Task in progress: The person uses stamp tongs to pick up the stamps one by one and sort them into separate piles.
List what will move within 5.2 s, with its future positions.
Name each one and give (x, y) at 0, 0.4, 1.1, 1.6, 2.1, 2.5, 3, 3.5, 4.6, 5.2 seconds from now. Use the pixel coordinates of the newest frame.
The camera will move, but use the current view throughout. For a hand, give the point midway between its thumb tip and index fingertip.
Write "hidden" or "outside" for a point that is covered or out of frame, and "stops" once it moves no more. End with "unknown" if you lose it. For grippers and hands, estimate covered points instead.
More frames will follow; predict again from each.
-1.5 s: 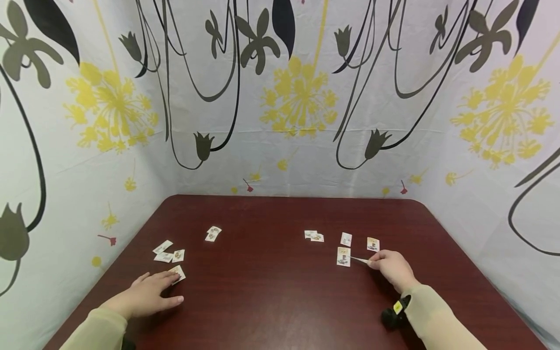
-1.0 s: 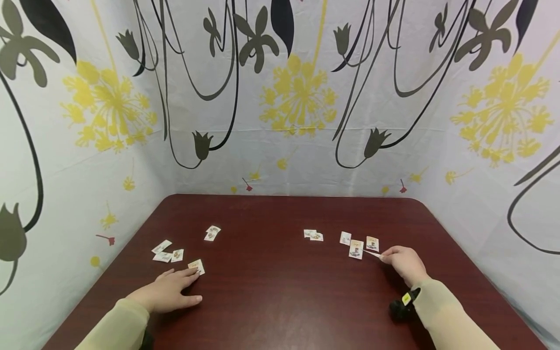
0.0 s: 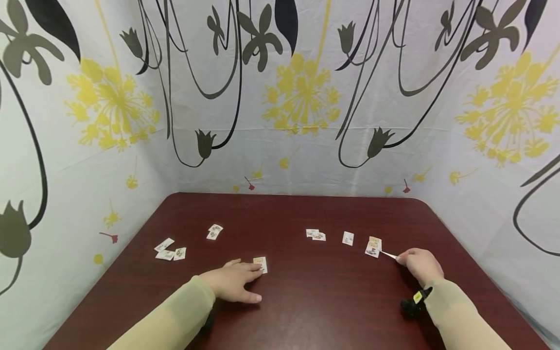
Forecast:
metal stamp tongs: (391, 256) (393, 256) (376, 254) (336, 259) (316, 263) (309, 265) stops
large orange and white stamp: (260, 264) (266, 263) (275, 264) (282, 266) (285, 266) (286, 266) (288, 267) stops
left hand: (267, 286) (273, 284) (282, 285) (288, 287) (292, 288) unknown
right hand: (404, 260) (408, 262) (389, 258) (348, 262) (327, 266) (321, 268) stops

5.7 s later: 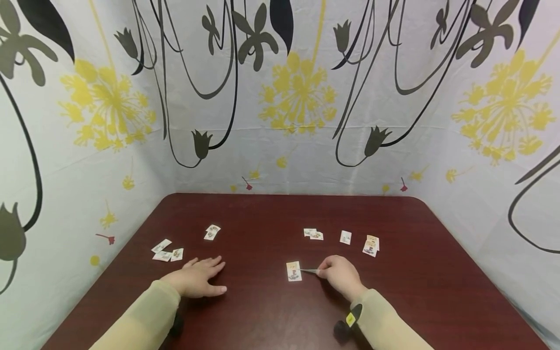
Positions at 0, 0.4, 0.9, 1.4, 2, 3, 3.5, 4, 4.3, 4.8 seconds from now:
metal stamp tongs: (312, 271) (324, 269) (349, 264) (372, 262) (395, 259) (402, 260) (382, 256) (346, 259) (331, 262) (309, 265)
large orange and white stamp: (294, 271) (306, 268) (331, 262) (354, 257) (377, 252) stops
small white illustrated stamp: (177, 255) (178, 251) (186, 254) (209, 256) (235, 257) (253, 260) (260, 261) (265, 262) (268, 263) (275, 264)
left hand: (231, 277) (202, 264) (201, 266) (221, 273) (245, 275) (262, 281) (268, 283) unknown
right hand: (323, 273) (336, 271) (360, 269) (385, 267) (407, 264) (416, 265) (392, 259) (358, 263) (344, 265) (321, 268)

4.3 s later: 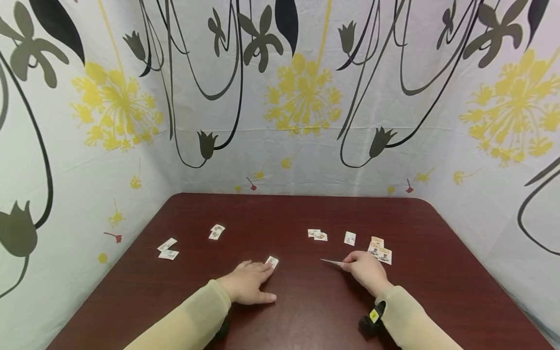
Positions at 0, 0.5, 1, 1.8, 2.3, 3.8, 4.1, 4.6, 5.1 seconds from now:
metal stamp tongs: (335, 262) (313, 266) (302, 266) (298, 265) (298, 266) (301, 270) (302, 272) (302, 273) (302, 268)
small white illustrated stamp: (272, 262) (279, 264) (279, 264) (279, 264) (279, 264) (281, 266) stops
right hand: (348, 267) (325, 269) (314, 269) (309, 267) (310, 268) (313, 273) stops

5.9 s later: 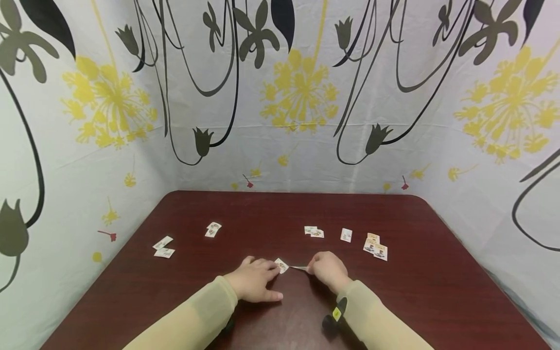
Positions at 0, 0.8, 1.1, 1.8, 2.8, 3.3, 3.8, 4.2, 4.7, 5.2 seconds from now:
metal stamp tongs: (302, 267) (300, 264) (298, 261) (301, 263) (303, 266) (303, 265) (310, 262) (313, 259) (317, 252) (320, 245)
small white illustrated stamp: (281, 265) (282, 266) (282, 266) (282, 265) (284, 265) (285, 264) (292, 260) (294, 256) (299, 249) (303, 241)
right hand: (314, 271) (312, 268) (310, 265) (314, 266) (316, 270) (316, 268) (323, 265) (325, 261) (330, 255) (332, 248)

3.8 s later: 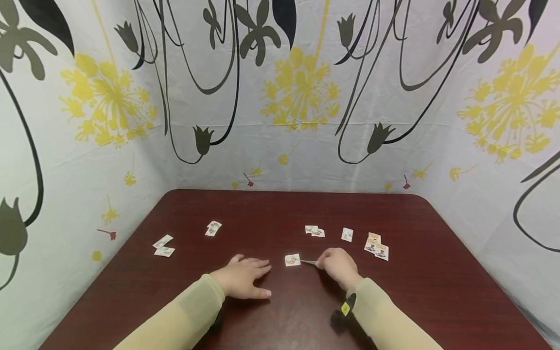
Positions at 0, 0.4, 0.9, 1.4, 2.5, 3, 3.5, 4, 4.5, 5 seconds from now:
metal stamp tongs: (311, 262) (313, 258) (318, 252) (321, 245) (326, 238) (329, 238) (317, 249) (310, 258) (301, 263) (297, 265)
small white illustrated stamp: (292, 260) (295, 255) (300, 249) (304, 241) (310, 234) stops
small white illustrated stamp: (211, 231) (211, 231) (211, 231) (212, 232) (221, 242) (228, 246) (245, 251) (261, 258) (272, 262) (274, 263)
left hand: (276, 281) (257, 271) (234, 254) (224, 243) (229, 257) (235, 262) (251, 269) (265, 276) (276, 281) (278, 283)
right hand: (324, 265) (326, 261) (331, 255) (333, 248) (340, 244) (345, 245) (329, 252) (321, 260) (312, 266) (309, 269)

